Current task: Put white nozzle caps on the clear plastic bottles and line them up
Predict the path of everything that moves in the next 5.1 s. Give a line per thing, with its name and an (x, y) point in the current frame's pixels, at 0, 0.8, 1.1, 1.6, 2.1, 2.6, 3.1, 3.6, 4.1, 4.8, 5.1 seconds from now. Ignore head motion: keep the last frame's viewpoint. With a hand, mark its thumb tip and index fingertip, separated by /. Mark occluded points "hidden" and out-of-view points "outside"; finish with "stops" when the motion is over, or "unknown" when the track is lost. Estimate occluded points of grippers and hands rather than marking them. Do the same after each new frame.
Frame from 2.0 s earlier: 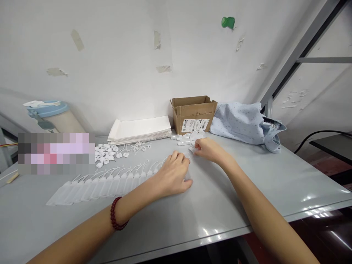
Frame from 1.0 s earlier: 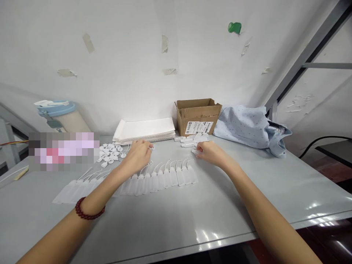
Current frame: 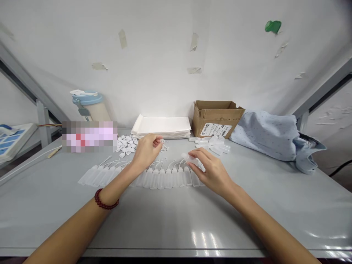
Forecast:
clear plastic bottle: (191, 159) (184, 160) (186, 159) (187, 160) (186, 157) (188, 158) (185, 166) (165, 186) (108, 226) (113, 214) (111, 214)
white nozzle cap: (162, 141) (180, 153) (183, 154) (184, 154) (184, 152) (187, 152) (185, 155) (167, 171) (122, 206) (124, 197) (123, 199)
left hand: (161, 143)/(163, 141) (177, 152)/(180, 154) (180, 155)/(184, 157) (181, 156)/(185, 159) (182, 155)/(183, 154) (183, 164)/(189, 152) (187, 175)/(188, 154) (167, 194)/(171, 172) (107, 237)/(124, 210) (111, 226)/(127, 192) (131, 179)/(136, 166)
right hand: (190, 161)/(188, 157) (186, 165)/(186, 158) (187, 165)/(186, 157) (187, 166)/(186, 152) (187, 165)/(186, 151) (188, 162)/(189, 155) (186, 162)/(189, 158) (188, 160)/(188, 165) (191, 152)/(193, 159) (221, 135)/(222, 139) (206, 146)/(205, 145)

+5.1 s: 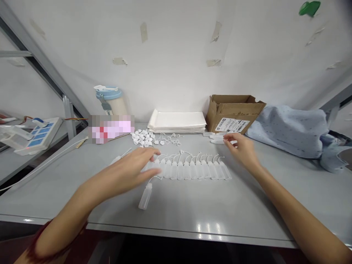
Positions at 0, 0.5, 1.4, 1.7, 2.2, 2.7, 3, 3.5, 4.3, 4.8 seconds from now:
clear plastic bottle: hidden (222, 141) (207, 155) (200, 161) (201, 163) (202, 164) (199, 169) (196, 173) (169, 202) (156, 201)
white nozzle cap: hidden (179, 143) (174, 138) (193, 156) (197, 158) (201, 154) (198, 158) (197, 162) (171, 187) (158, 187)
left hand: (157, 169)/(159, 157) (177, 145)/(180, 149) (175, 139)/(177, 139) (190, 155)/(194, 156) (192, 160)/(200, 161) (195, 165)/(197, 153) (199, 179)/(201, 158) (195, 178)/(198, 166) (165, 211)/(172, 194) (153, 208)/(159, 193)
right hand: (224, 140)/(223, 140) (222, 145)/(216, 146) (207, 158)/(206, 153) (201, 166)/(201, 156) (201, 168)/(197, 156) (205, 159)/(199, 153) (202, 165)/(195, 157) (198, 166)/(189, 161) (194, 197)/(180, 183) (197, 169)/(190, 167)

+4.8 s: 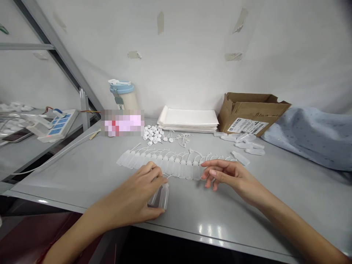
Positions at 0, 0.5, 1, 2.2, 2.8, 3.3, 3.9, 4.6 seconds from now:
clear plastic bottle: (241, 158) (241, 158) (241, 158) (241, 158) (241, 158) (242, 157) (217, 161) (214, 163)
white nozzle cap: hidden hidden hidden hidden (192, 149) (190, 145) (196, 150) (203, 158)
left hand: (160, 205)/(166, 191) (160, 204)/(166, 189) (160, 205)/(167, 187) (162, 187)/(163, 171) (189, 148)/(194, 150) (190, 144)/(191, 149) (194, 150)/(195, 154) (199, 156)/(203, 158)
right hand: (209, 171)/(200, 168) (213, 166)/(204, 165) (213, 166)/(205, 165) (218, 158)/(211, 157) (245, 148)/(240, 147) (243, 156)/(240, 153) (217, 164)/(213, 157) (213, 167)/(210, 160)

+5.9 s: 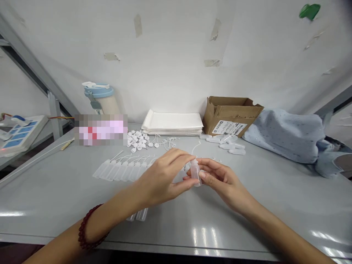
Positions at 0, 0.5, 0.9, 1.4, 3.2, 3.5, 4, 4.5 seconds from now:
clear plastic bottle: (195, 173) (186, 186) (175, 196) (172, 207) (152, 213) (153, 211) stops
white nozzle cap: (194, 161) (185, 172) (173, 181) (172, 189) (158, 197) (159, 194) (157, 193) (156, 196)
left hand: (196, 179)/(197, 164) (185, 193)/(189, 174) (174, 204)/(179, 178) (168, 217)/(176, 189) (147, 221)/(153, 212) (149, 219)/(153, 210) (147, 220)/(153, 208) (158, 218)/(159, 198)
right hand: (200, 172)/(190, 162) (191, 193)/(183, 175) (186, 215)/(173, 186) (185, 219)/(172, 186) (190, 201)/(180, 182) (191, 199)/(183, 180) (192, 197)/(184, 180) (199, 178)/(192, 167)

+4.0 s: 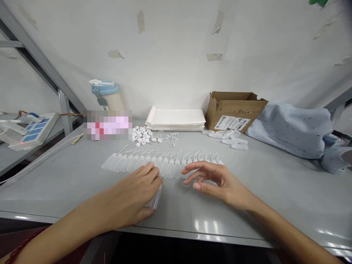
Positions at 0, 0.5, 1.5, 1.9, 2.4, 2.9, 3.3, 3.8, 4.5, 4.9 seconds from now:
clear plastic bottle: hidden hidden (222, 136) (219, 136) (219, 138) (221, 131) (189, 151) stops
white nozzle cap: hidden hidden (171, 138) (160, 130) (162, 131) (161, 130) (180, 146) (183, 149) (181, 148) (184, 146)
left hand: (151, 206)/(157, 196) (161, 205)/(162, 187) (170, 139)/(171, 142) (160, 131)/(161, 132) (164, 133)/(162, 134) (161, 129)/(161, 132) (180, 147)/(181, 149) (183, 149)/(184, 152) (186, 153)/(186, 147) (188, 157)/(188, 145)
right hand: (193, 185)/(185, 170) (200, 168)/(193, 159) (213, 143)/(212, 142) (212, 144)/(213, 141) (212, 145)/(213, 145) (214, 142)/(212, 134) (194, 175)/(185, 159) (193, 182)/(183, 160) (192, 185)/(184, 160) (195, 183)/(187, 161)

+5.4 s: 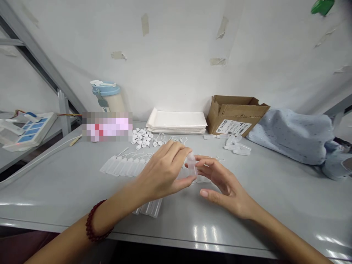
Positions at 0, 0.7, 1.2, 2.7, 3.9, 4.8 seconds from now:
clear plastic bottle: (192, 166) (184, 192) (170, 202) (165, 207) stops
white nozzle cap: (190, 154) (183, 176) (173, 186) (168, 191) stops
left hand: (194, 173)/(193, 156) (183, 196)/(189, 175) (168, 214)/(177, 190) (164, 216)/(172, 196) (160, 214)/(163, 202) (162, 216)/(164, 202)
right hand: (199, 192)/(194, 168) (200, 209)/(186, 180) (191, 207)/(182, 192) (182, 226)/(169, 200) (181, 233)/(166, 202) (182, 229)/(169, 201)

